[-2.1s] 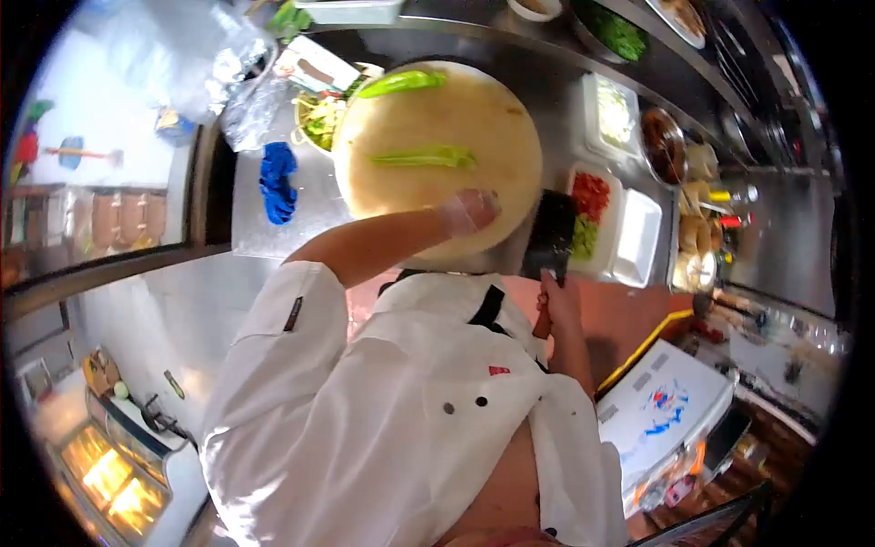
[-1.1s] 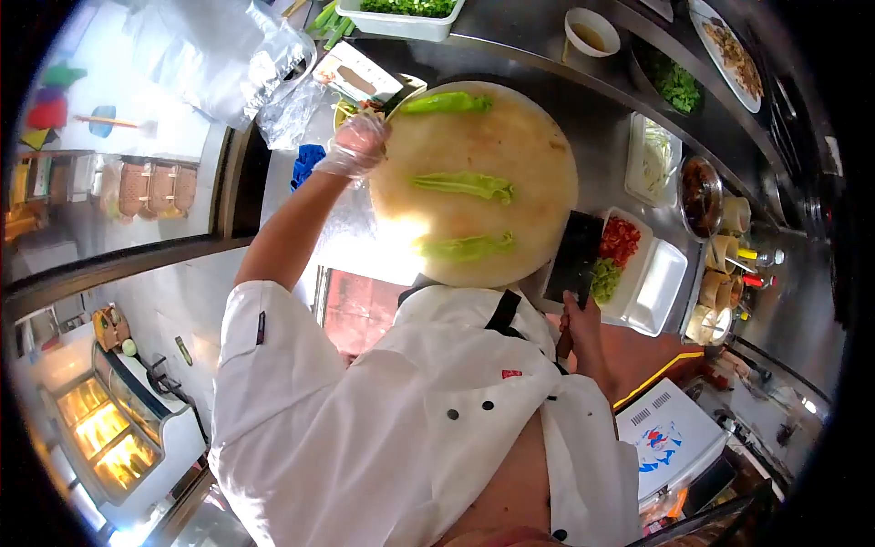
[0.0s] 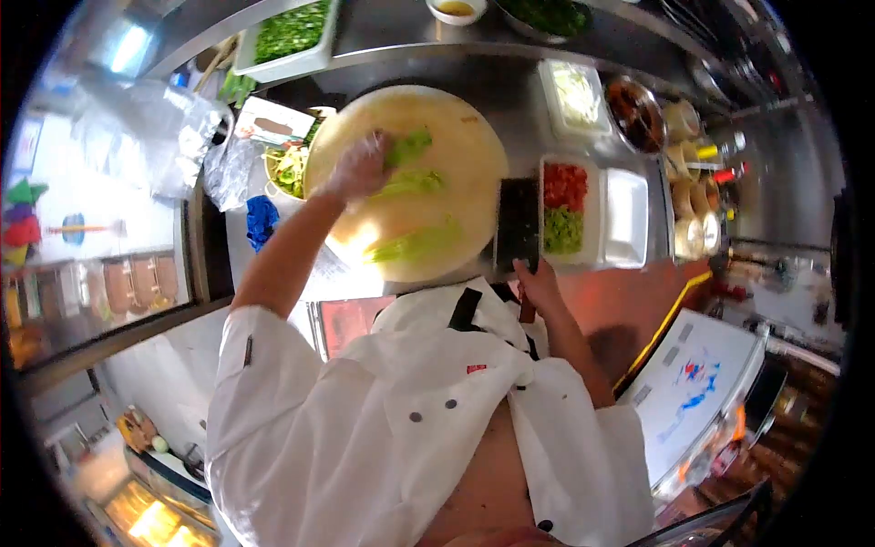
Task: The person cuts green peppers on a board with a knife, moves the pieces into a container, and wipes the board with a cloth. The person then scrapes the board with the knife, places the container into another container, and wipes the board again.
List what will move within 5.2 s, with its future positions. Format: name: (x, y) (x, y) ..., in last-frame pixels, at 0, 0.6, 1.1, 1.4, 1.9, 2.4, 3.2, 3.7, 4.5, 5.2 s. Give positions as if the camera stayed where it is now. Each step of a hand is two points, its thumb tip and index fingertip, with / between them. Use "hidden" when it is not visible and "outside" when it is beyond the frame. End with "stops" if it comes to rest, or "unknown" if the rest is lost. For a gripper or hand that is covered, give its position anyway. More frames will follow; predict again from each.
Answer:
cleaver with wooden handle: (518, 227) (517, 234) (502, 238) (495, 230) (480, 214) (470, 226) (446, 242) (436, 236) (432, 236) (403, 220)
curved green pepper piece: (413, 245) (423, 220) (438, 225) (439, 225) (438, 225) (438, 224) (443, 230) (432, 230) stops
left hand: (392, 169)/(388, 145) (423, 227)/(432, 213) (438, 239)/(444, 212) (438, 235)/(437, 204) (439, 233)/(434, 202) (437, 233)/(434, 203) (439, 233)/(433, 199) (393, 249)/(384, 221) (393, 251)/(385, 221) (396, 234)/(395, 223)
right hand: (516, 261)/(522, 266) (515, 267)/(521, 271) (508, 276)/(513, 278) (503, 265)/(507, 261) (489, 254)/(495, 247) (482, 265)/(487, 260) (449, 274)/(455, 270) (443, 271)/(450, 267) (436, 271)/(446, 272) (397, 259)/(413, 257)

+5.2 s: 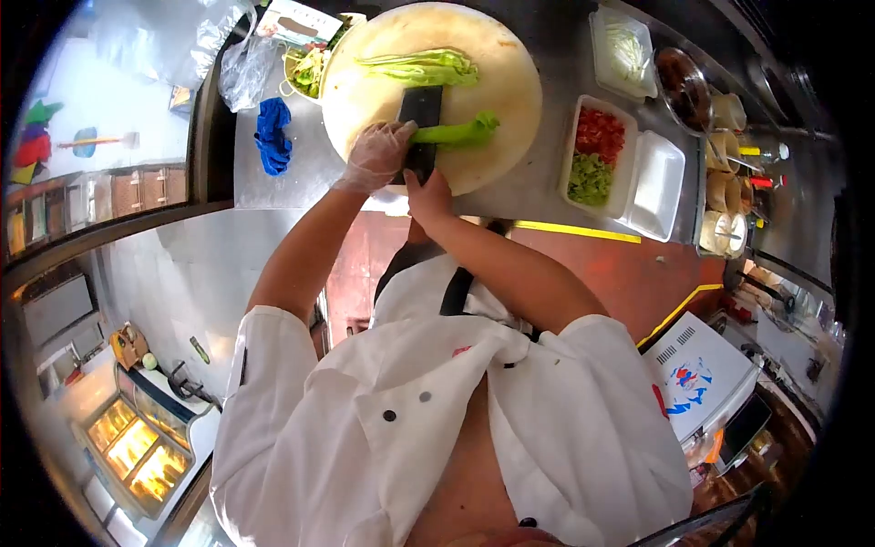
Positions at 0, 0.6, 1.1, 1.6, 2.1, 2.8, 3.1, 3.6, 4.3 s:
cleaver with wooden handle: (420, 131) (500, 189) (548, 192) (551, 173) (547, 133) (548, 157) (546, 172) (528, 167) (529, 177)
curved green pepper piece: (450, 134) (437, 133) (437, 133) (437, 133) (437, 133) (441, 131) (408, 120) (400, 106) (395, 106)
left hand: (409, 140)/(410, 129) (379, 103)/(375, 103) (455, 116)/(457, 113) (473, 110)/(473, 114) (323, 57)/(324, 60) (421, 148)/(425, 143) (387, 134)/(398, 125) (435, 127)/(431, 128) (425, 130)/(422, 128)
right hand: (406, 171)/(425, 173) (504, 232)/(512, 240) (539, 227)/(543, 240) (541, 209)/(546, 222) (545, 168)/(552, 182) (544, 191)/(551, 203) (541, 206)/(547, 221) (523, 203)/(531, 216) (526, 213)/(534, 225)

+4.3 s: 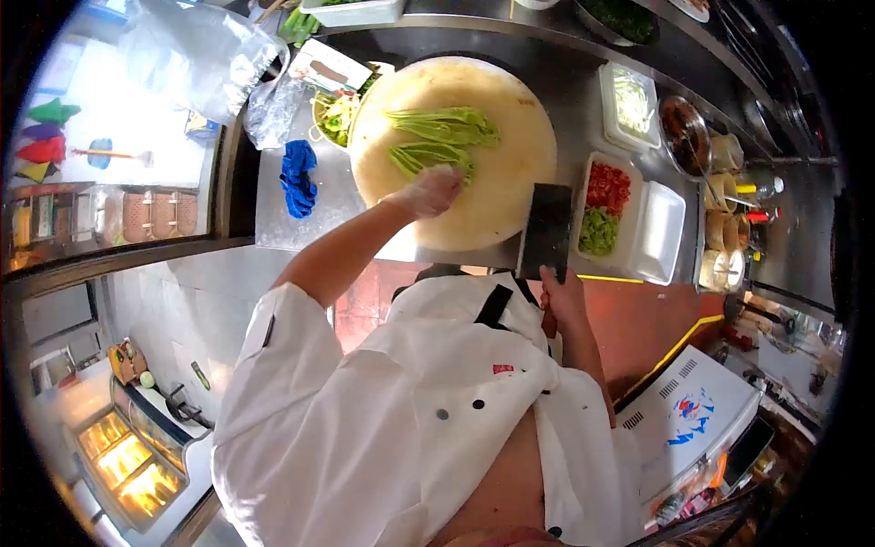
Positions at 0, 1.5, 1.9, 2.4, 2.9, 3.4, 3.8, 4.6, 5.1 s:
cleaver with wooden handle: (545, 234) (512, 187) (441, 172) (406, 174) (444, 194) (454, 195) (514, 204) (464, 222) (481, 184)
curved green pepper piece: (428, 165) (431, 181) (428, 190) (421, 185) (430, 184) (435, 188) (438, 191) (441, 156) (441, 156)
left hand: (451, 187)/(448, 185) (411, 191)/(415, 178) (410, 194)/(412, 183) (406, 192)/(407, 182) (411, 190)/(408, 175) (415, 190)/(414, 168) (412, 190)/(412, 166) (410, 149)/(414, 144) (431, 192)/(428, 182)
right hand: (543, 267)/(549, 278) (525, 235)/(532, 232) (479, 212)/(489, 208) (456, 213)/(456, 204) (501, 224)/(501, 217) (520, 217)/(517, 209) (574, 228)/(574, 223) (506, 248)/(512, 243) (517, 215)/(525, 210)

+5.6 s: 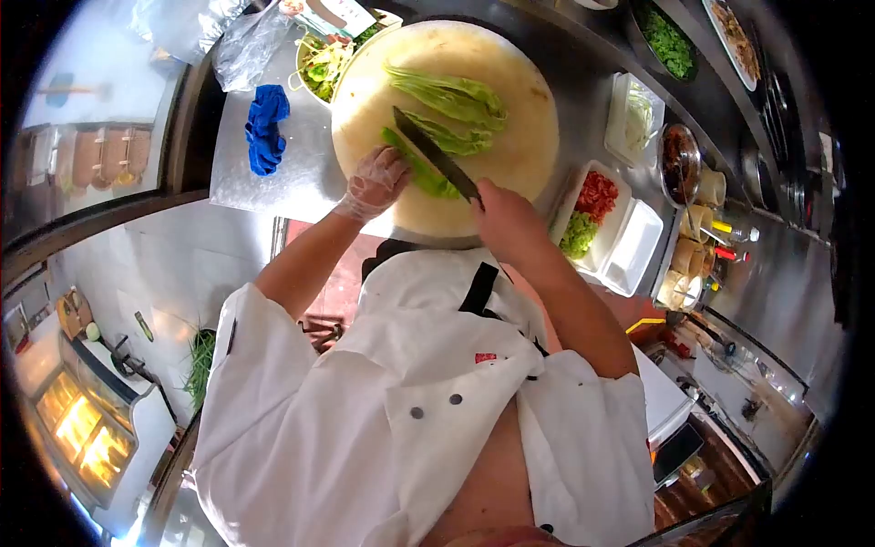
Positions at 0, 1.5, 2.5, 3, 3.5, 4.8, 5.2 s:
cleaver with wooden handle: (436, 155) (459, 194) (461, 192) (486, 189) (540, 212) (451, 190) (467, 164)
long green pepper piece: (446, 104) (446, 104) (446, 104) (446, 104) (446, 104) (428, 108) (418, 170)
left hand: (408, 173)/(407, 162) (410, 168)/(423, 154) (405, 172)/(422, 157) (406, 170)/(418, 157) (431, 171)/(437, 146) (398, 127)/(406, 118) (403, 187)/(412, 175)
right hand: (476, 201)/(485, 199) (519, 243)/(517, 229) (526, 221)/(523, 214) (554, 217)/(554, 211) (566, 261)/(571, 257) (485, 228)/(493, 223) (499, 207)/(507, 202)

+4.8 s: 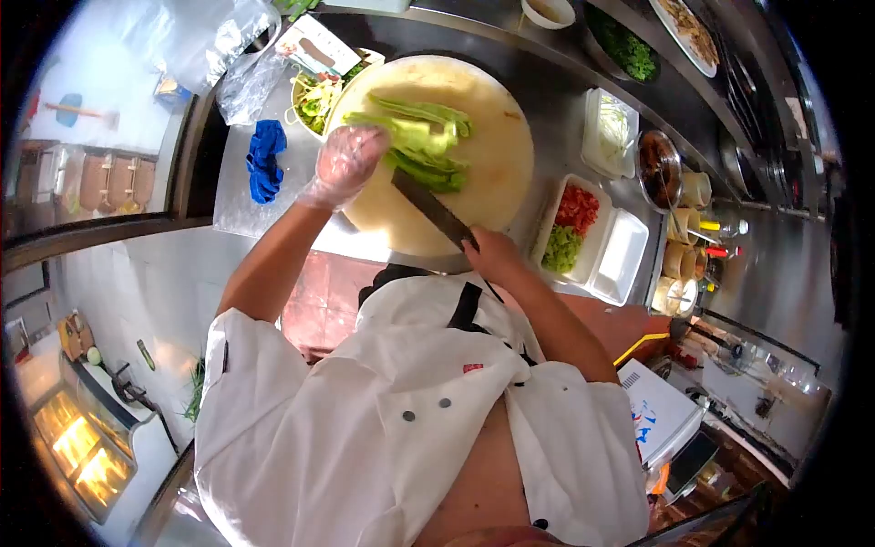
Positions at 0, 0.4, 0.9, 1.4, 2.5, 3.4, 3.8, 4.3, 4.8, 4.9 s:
cleaver with wooden handle: (432, 209) (446, 185) (385, 172) (394, 180) (441, 224) (443, 239) (460, 261) (410, 207) (420, 222) (427, 231)
long green pepper piece: (406, 134) (402, 194) (394, 195) (402, 197) (411, 204) (414, 198) stops
left hand: (379, 152)/(386, 143) (389, 210)/(397, 198) (388, 206)/(385, 182) (391, 205)/(389, 181) (401, 212)/(405, 178) (405, 215)/(408, 181) (400, 213)/(401, 179) (383, 207)/(388, 194) stops
right hand: (465, 242)/(474, 238) (478, 221)/(485, 217) (425, 214)/(432, 209) (434, 225)/(438, 219) (481, 275)/(484, 270) (468, 303)/(471, 289) (493, 318)/(496, 308) (448, 262)/(452, 257) (458, 275)/(460, 268) (468, 281)/(470, 275)

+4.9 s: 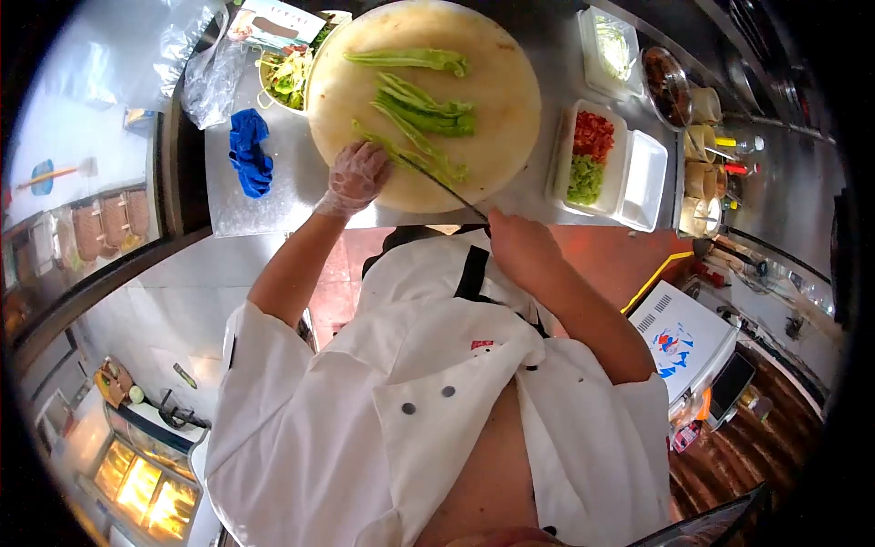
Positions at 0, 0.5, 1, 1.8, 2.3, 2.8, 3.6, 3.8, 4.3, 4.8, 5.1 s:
cleaver with wooden handle: (442, 186) (500, 179) (455, 192) (465, 149) (396, 128) (367, 122) (418, 163) (419, 162) (430, 176) (443, 178) (474, 184)
long green pepper piece: (409, 59) (409, 59) (409, 60) (407, 163) (397, 151) (392, 145) (403, 150) (401, 147) (403, 149) stops
long green pepper piece: (413, 152) (419, 145) (430, 118) stops
left hand: (388, 165)/(388, 154) (400, 158)/(397, 146) (411, 82)/(409, 68) (406, 158)/(399, 143) (388, 162)/(379, 149) (385, 163)/(380, 138) (397, 164)/(379, 139) (406, 167)/(381, 137) (410, 171)/(384, 136) (410, 171)/(398, 129) (420, 178)/(424, 153)
right hand: (497, 233)/(498, 226) (532, 240)/(539, 236) (501, 236)/(508, 233) (500, 186)/(505, 178) (443, 174)/(452, 167) (422, 169)/(420, 161) (471, 209)/(473, 202) (471, 212)/(472, 205) (484, 230)/(485, 216) (490, 222)/(498, 218) (520, 237)/(527, 234)

